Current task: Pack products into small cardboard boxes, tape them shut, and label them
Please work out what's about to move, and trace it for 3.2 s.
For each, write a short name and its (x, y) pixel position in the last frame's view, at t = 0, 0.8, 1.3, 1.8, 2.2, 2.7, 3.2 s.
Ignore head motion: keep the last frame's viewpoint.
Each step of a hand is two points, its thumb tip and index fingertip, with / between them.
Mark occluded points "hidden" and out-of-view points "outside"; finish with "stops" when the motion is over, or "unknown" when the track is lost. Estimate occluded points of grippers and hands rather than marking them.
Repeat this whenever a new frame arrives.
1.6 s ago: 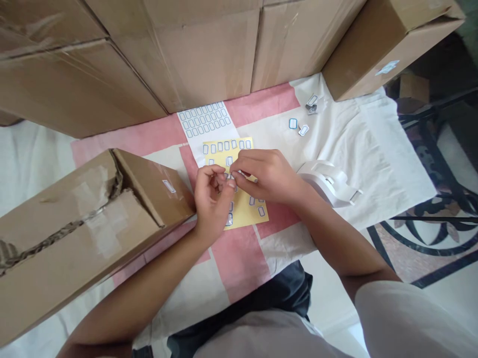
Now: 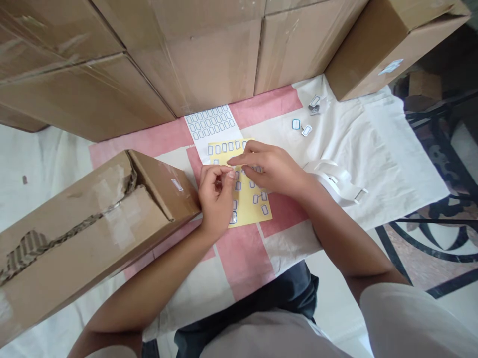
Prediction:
small brown cardboard box with torn top: (97, 237) (97, 237) (97, 237) (117, 251) (118, 250) (117, 251) (132, 245)
small white label sticker: (234, 170) (235, 173) (222, 193) (208, 216) (196, 235) (196, 235) (195, 228)
left hand: (234, 171)/(232, 174) (228, 171)/(230, 173) (202, 245)/(213, 242) (135, 242)/(136, 206) (132, 244)/(136, 203) (135, 243)/(135, 205) (141, 240)/(140, 206)
right hand: (248, 167)/(229, 166) (239, 168)/(238, 170) (212, 198)/(212, 202) (206, 225)/(210, 224) (199, 236)/(201, 235) (199, 234)/(200, 235) (193, 232)/(191, 192)

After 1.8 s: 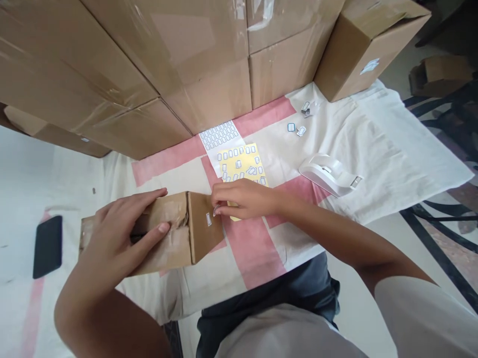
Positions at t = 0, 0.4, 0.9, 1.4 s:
small brown cardboard box with torn top: (153, 234) (153, 234) (153, 234) (163, 230)
small white label sticker: (218, 206) (209, 221) (209, 221) (209, 217)
right hand: (216, 212)/(219, 212) (211, 221)/(213, 222) (211, 220)/(212, 222) (207, 219)/(204, 188)

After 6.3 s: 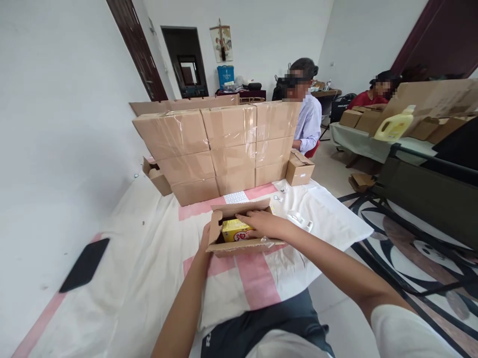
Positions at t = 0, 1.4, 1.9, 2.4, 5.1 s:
small brown cardboard box with torn top: (245, 234) (240, 236) (228, 227) (222, 230) (212, 223)
right hand: (246, 235)/(235, 217) (261, 233)/(266, 232) (259, 237)/(253, 208) (241, 214)/(244, 207) (299, 219)/(315, 222)

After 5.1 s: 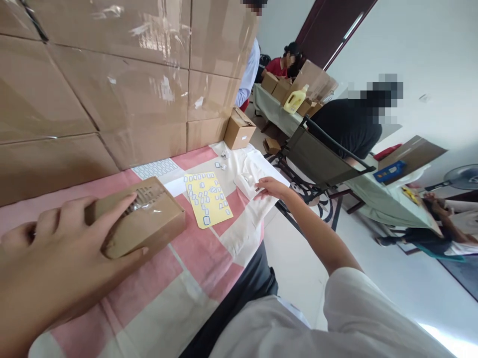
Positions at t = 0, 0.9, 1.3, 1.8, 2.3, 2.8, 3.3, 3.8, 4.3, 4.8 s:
small brown cardboard box with torn top: (123, 229) (109, 248) (111, 245) (106, 250) (111, 250) (112, 252) (110, 252) (110, 251) (111, 250) (107, 249)
left hand: (144, 237)/(122, 195) (148, 235)/(128, 193) (141, 238)/(130, 193) (141, 239)/(132, 192) (140, 240)/(132, 194) (139, 239)/(133, 191) (139, 239)/(131, 193) (141, 237)/(134, 191) (141, 237)/(128, 193) (141, 237)/(129, 194)
right hand: (251, 188)/(263, 188) (254, 192)/(271, 198) (257, 193)/(270, 194) (259, 199)/(263, 199) (262, 202)/(270, 205) (262, 209)/(265, 213) (268, 215)/(270, 217) (263, 199)/(265, 195) (263, 205)/(265, 198) (261, 200)/(264, 200)

